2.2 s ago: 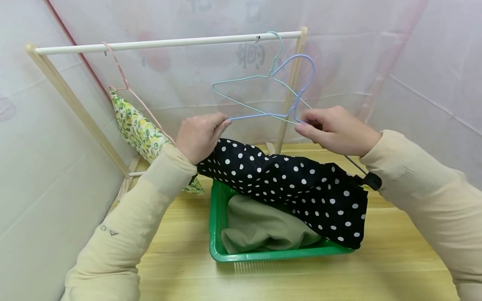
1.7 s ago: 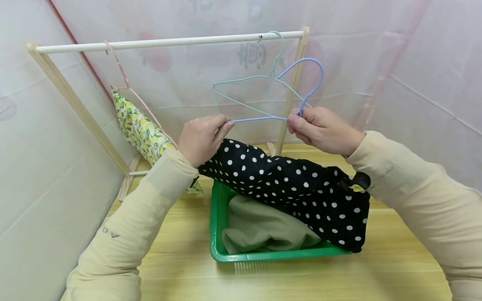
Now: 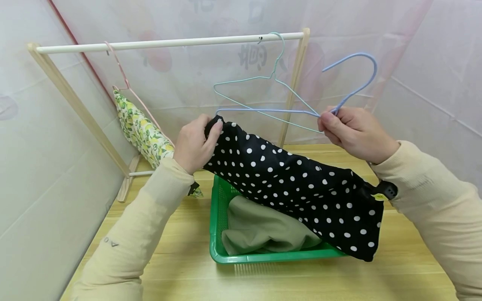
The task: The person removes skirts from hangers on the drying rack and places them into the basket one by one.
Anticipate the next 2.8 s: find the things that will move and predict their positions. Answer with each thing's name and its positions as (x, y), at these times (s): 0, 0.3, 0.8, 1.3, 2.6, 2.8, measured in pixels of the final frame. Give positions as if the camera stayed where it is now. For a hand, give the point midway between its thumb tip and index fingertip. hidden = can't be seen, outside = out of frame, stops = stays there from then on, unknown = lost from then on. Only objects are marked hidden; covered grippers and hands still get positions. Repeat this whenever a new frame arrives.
black polka-dot skirt: (295, 186) (295, 185) (295, 183) (298, 179) stops
left hand: (220, 124) (217, 125) (217, 128) (223, 130) (224, 137) (224, 141)

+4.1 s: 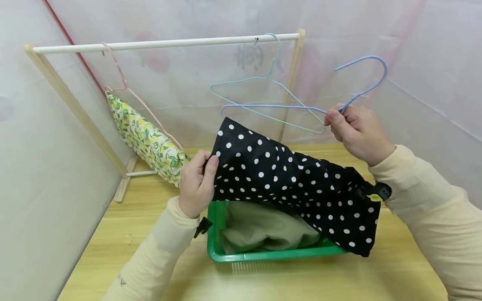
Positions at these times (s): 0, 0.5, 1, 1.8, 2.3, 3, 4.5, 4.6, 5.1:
blue wire hanger: (318, 110) (320, 105) (317, 114) (318, 108) (309, 115) (296, 118) (293, 123) stops
left hand: (218, 162) (232, 167) (226, 183) (234, 191) (230, 203) (236, 209) (229, 146) (229, 147) (223, 149)
right hand: (333, 119) (336, 113) (332, 123) (331, 115) (323, 123) (309, 124) (306, 130) (306, 130) (302, 128)

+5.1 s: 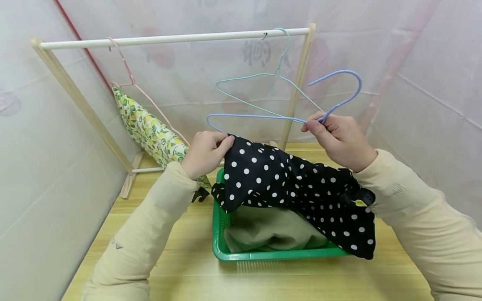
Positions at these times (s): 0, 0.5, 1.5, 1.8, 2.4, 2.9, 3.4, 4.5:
left hand: (230, 147) (230, 152) (230, 163) (231, 169) (233, 175) (233, 181) (233, 189) (236, 197)

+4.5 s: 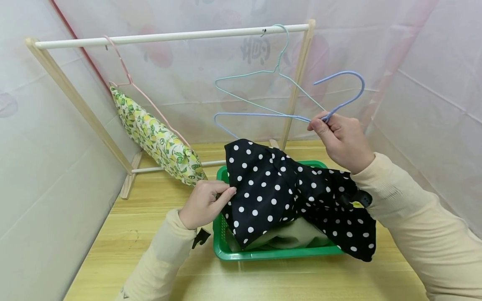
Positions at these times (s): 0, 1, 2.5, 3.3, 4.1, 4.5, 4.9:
blue wire hanger: (304, 120) (304, 119) (303, 122) (300, 126) stops
left hand: (236, 197) (224, 201) (223, 210) (237, 173) (255, 149) (253, 152) (250, 154)
right hand: (317, 124) (317, 124) (315, 128) (310, 133) stops

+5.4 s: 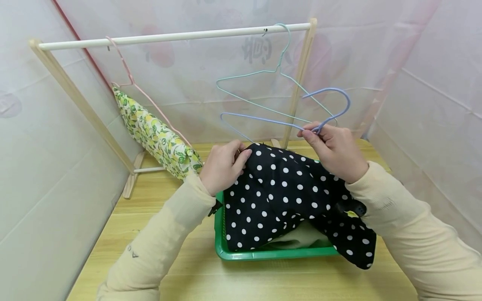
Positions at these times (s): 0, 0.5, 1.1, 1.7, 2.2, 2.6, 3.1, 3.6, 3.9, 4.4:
blue wire hanger: (297, 128) (302, 124) (301, 124) (302, 127) (306, 127) (314, 124) (326, 111) (330, 111) stops
black polka-dot skirt: (291, 196) (292, 194) (292, 195) (290, 192) (288, 187) (286, 187) (285, 189) (278, 199) (280, 199) (284, 201)
left hand: (251, 155) (246, 162) (239, 172) (231, 175) (222, 177) (218, 180) (213, 186) (211, 184) (218, 184) (223, 197)
right hand: (307, 132) (312, 129) (310, 130) (311, 132) (315, 131) (321, 129) (335, 118) (349, 113) (351, 114) (351, 117)

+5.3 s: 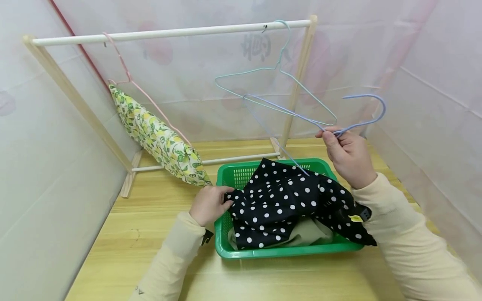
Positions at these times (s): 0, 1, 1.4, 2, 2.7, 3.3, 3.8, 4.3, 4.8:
blue wire hanger: (312, 127) (284, 165) (280, 184) (278, 182) (269, 171) (265, 165) (258, 163) (260, 160) (268, 152)
left hand: (236, 197) (216, 174) (230, 182) (225, 187) (211, 182) (208, 180) (204, 178) (207, 177) (206, 174)
right hand: (327, 135) (290, 170) (283, 189) (284, 189) (313, 179) (336, 172) (340, 175) (352, 181) (367, 178)

